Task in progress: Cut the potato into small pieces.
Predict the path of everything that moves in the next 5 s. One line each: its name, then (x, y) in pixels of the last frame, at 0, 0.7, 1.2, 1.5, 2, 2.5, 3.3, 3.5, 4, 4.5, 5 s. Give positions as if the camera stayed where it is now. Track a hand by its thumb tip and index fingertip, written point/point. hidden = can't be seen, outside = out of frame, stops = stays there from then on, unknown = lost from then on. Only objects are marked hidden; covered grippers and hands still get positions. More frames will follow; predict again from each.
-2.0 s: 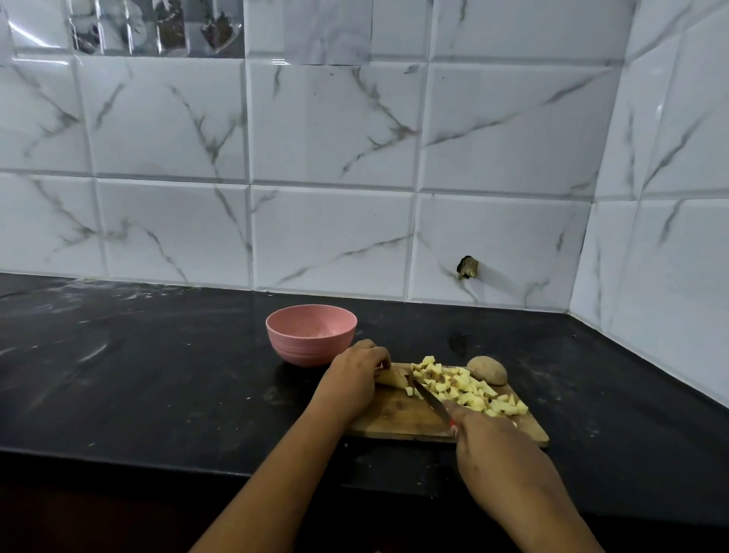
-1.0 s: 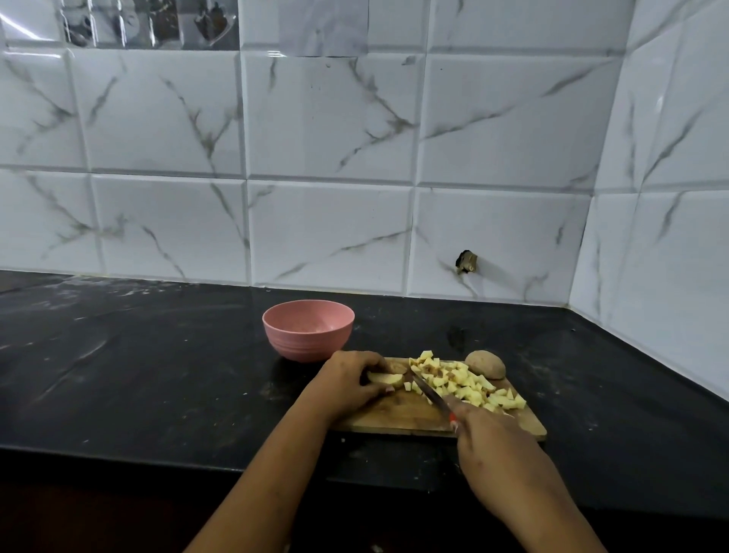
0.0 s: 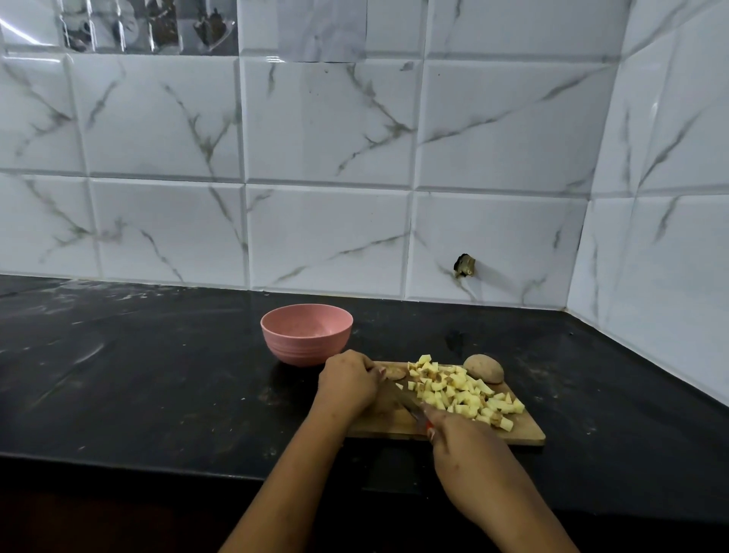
red-handled knife: (417, 410) (444, 390) (399, 393) (391, 393) (384, 386) (381, 378) (391, 401) (392, 399) (423, 389) (401, 400) (394, 391)
left hand: (377, 363)/(374, 365) (377, 370)/(379, 363) (378, 382)/(382, 366) (373, 383)/(378, 371) (375, 384)/(382, 368) (375, 381)/(386, 370) (378, 384)/(387, 364) (380, 383)/(382, 366) (373, 380)/(376, 376) (393, 390)/(396, 368) (394, 381)/(395, 373)
right hand: (428, 415)/(415, 385) (460, 387)/(444, 364) (410, 403)/(405, 362) (398, 405)/(398, 365) (394, 415)/(393, 362) (394, 403)/(383, 362) (403, 425)/(389, 398) (397, 428)/(386, 401) (433, 395)/(423, 365) (409, 413)/(402, 375) (401, 417)/(399, 369)

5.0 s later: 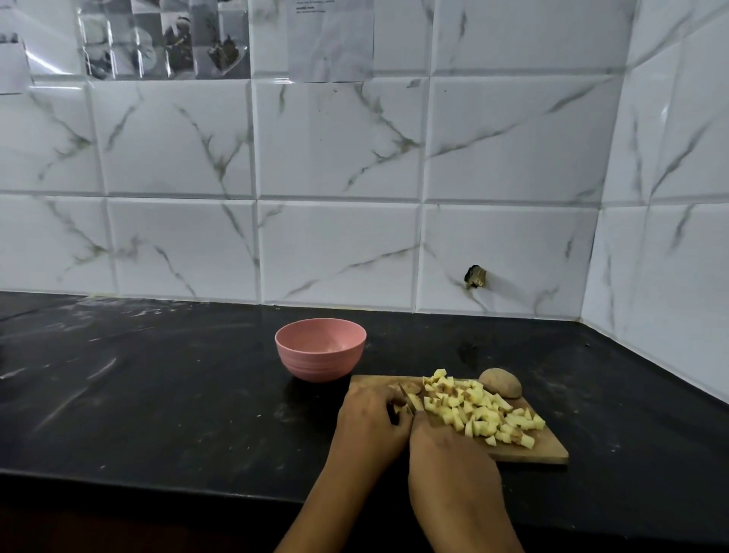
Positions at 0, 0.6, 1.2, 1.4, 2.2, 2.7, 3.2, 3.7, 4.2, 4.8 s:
red-handled knife: (411, 407) (416, 420) (436, 420) (444, 420) (450, 419) (441, 429) (422, 416) (435, 420) (429, 424) (425, 426)
potato wedge: (410, 402) (417, 409) (422, 423) (422, 423) (426, 421) (416, 424) (418, 419) (411, 418) (416, 419) (413, 424)
thick potato slice: hidden (400, 405) (387, 378) (386, 375) (380, 377) stops
left hand: (410, 396)/(411, 389) (400, 403)/(400, 401) (368, 367)/(379, 364) (366, 374)/(383, 361) (416, 417)/(408, 405) (410, 409)/(402, 402) (414, 413)/(417, 403) (418, 412)/(405, 409) (416, 413)/(407, 405) (406, 408)/(405, 399)
right hand: (419, 434)/(415, 384) (428, 448)/(420, 399) (445, 438)/(432, 401) (455, 436)/(441, 404) (464, 425)/(448, 391) (453, 445)/(441, 400) (441, 459)/(424, 407) (452, 452)/(438, 397) (438, 435)/(425, 406) (443, 441)/(436, 420)

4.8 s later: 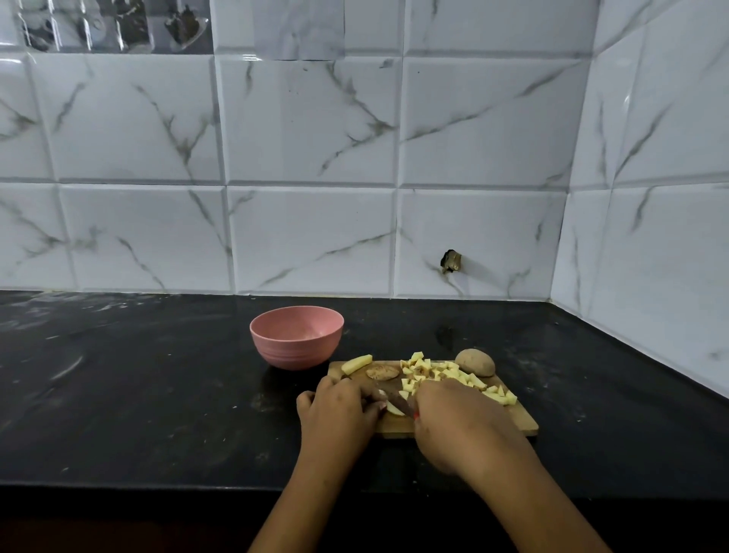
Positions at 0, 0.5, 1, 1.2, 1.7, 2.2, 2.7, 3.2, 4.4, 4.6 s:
red-handled knife: (403, 407) (430, 436) (440, 414) (444, 422) (445, 417) (407, 406) (400, 418) (428, 402) (403, 402) (404, 398)
left hand: (384, 391)/(383, 383) (394, 394)/(380, 386) (394, 397)/(383, 382) (395, 388)/(382, 372) (394, 391)/(395, 384) (393, 404)/(388, 407) (387, 405)/(384, 411) (391, 392)/(398, 392) (377, 391)/(384, 388) (377, 391)/(371, 387)
right hand: (420, 421)/(414, 401) (451, 444)/(444, 436) (455, 421)/(437, 407) (460, 430)/(443, 417) (459, 421)/(445, 406) (429, 456)/(408, 392) (431, 471)/(408, 398) (459, 443)/(433, 379) (428, 446)/(402, 383) (431, 448)/(405, 384)

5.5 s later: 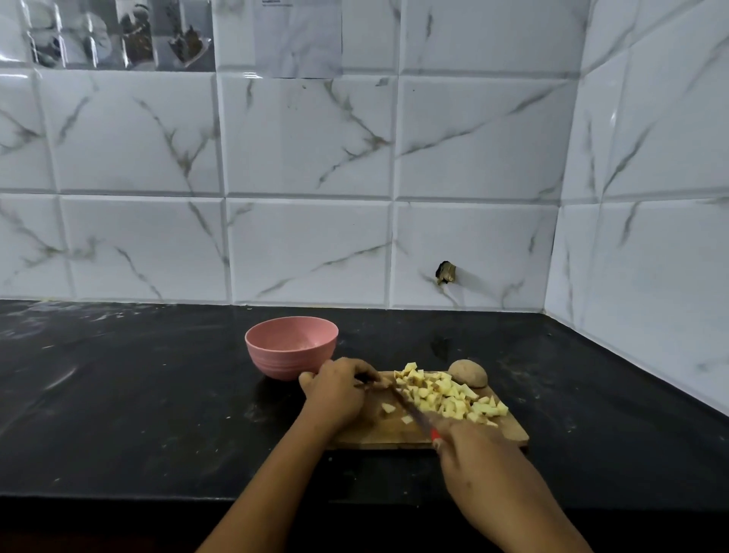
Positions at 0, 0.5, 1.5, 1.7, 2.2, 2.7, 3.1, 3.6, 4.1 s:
red-handled knife: (420, 418) (422, 413) (411, 415) (417, 413) (402, 405) (396, 411) (390, 414) (402, 422) (400, 417)
thick potato slice: (359, 381) (361, 369) (361, 374) (355, 375) (373, 404) (379, 410) (376, 410) (371, 408) (379, 410)
left hand: (367, 375)/(381, 372) (375, 384)/(373, 375) (363, 374)/(371, 360) (352, 376)/(369, 369) (379, 407)/(371, 370) (372, 407)/(373, 394) (372, 396)/(374, 386) (351, 392)/(358, 393) (373, 400)/(372, 383)
right hand: (433, 427)/(416, 393) (437, 428)/(421, 387) (428, 438)/(412, 391) (435, 431)/(415, 385) (418, 425)/(398, 385) (416, 453)/(402, 394) (411, 459)/(391, 398) (413, 432)/(397, 394) (412, 425)/(398, 390)

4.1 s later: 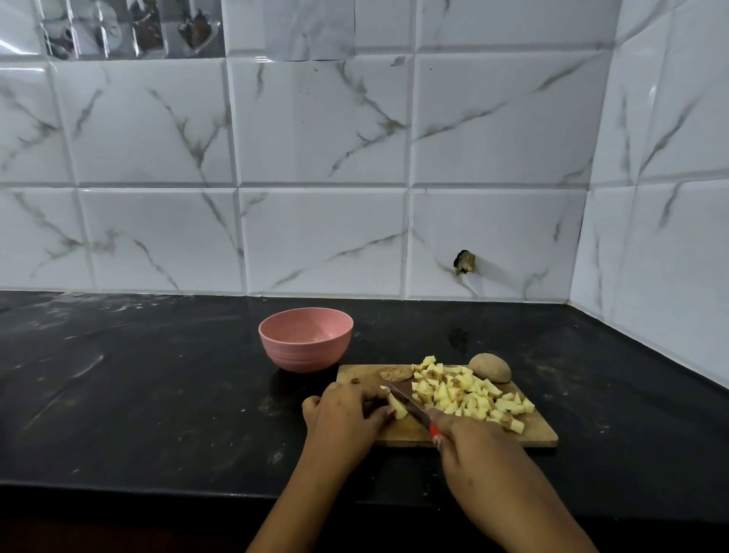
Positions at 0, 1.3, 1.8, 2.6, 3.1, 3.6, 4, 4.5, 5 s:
red-handled knife: (419, 414) (431, 406) (409, 402) (438, 414) (446, 409) (448, 413) (445, 410) (437, 414) (415, 417)
thick potato slice: (396, 406) (398, 401) (400, 405) (405, 392) (407, 390) (405, 397) (403, 403) (400, 411) (402, 412)
left hand: (390, 395)/(389, 377) (382, 385)/(394, 372) (394, 392)/(396, 378) (385, 382)/(398, 364) (403, 373)/(400, 370) (400, 374)/(410, 367) (411, 382)/(403, 373) (391, 400)/(393, 390) (395, 397)/(398, 390)
right hand: (432, 423)/(417, 385) (447, 430)/(430, 387) (426, 442)/(412, 388) (456, 429)/(448, 433) (460, 414)/(450, 417) (459, 414)/(447, 379) (457, 415)/(443, 383) (454, 426)/(434, 388) (439, 449)/(416, 390)

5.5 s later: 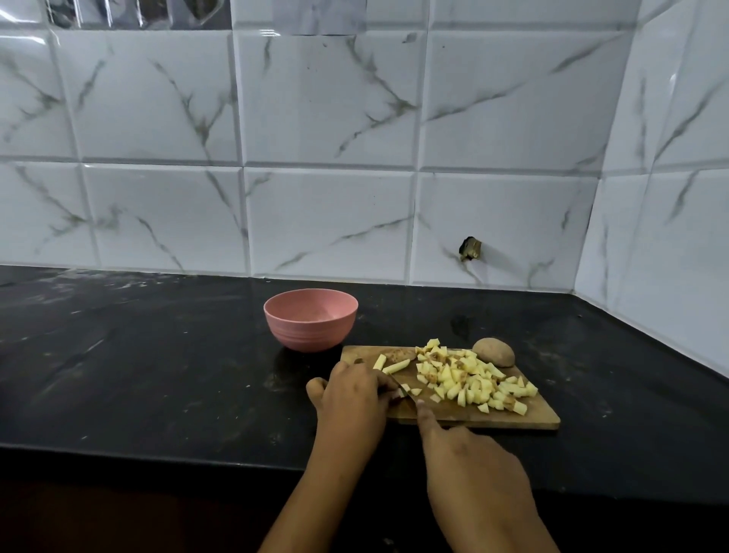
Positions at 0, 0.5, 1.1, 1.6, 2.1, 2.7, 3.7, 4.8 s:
red-handled knife: (410, 395) (409, 402) (432, 390) (433, 401) (419, 395) (411, 398) (423, 398) (416, 382)
thin potato strip: (396, 366) (396, 366) (396, 366) (399, 364) (404, 394) (399, 395) (399, 388) hidden
thin potato strip: (379, 361) (379, 361) (379, 361) (379, 361) (379, 361) (379, 361) (382, 356) (392, 395)
left hand: (394, 374)/(398, 373) (386, 374)/(392, 371) (397, 375)/(391, 372) (396, 356)/(397, 345) (394, 379)/(390, 373) (393, 381)/(393, 381) (389, 368)/(390, 364) (394, 400)/(382, 378)
right hand: (436, 455)/(414, 378) (436, 458)/(415, 383) (460, 437)/(438, 372) (455, 444)/(435, 381) (438, 431)/(422, 371) (438, 434)/(417, 368) (447, 433)/(430, 367) (446, 425)/(424, 359)

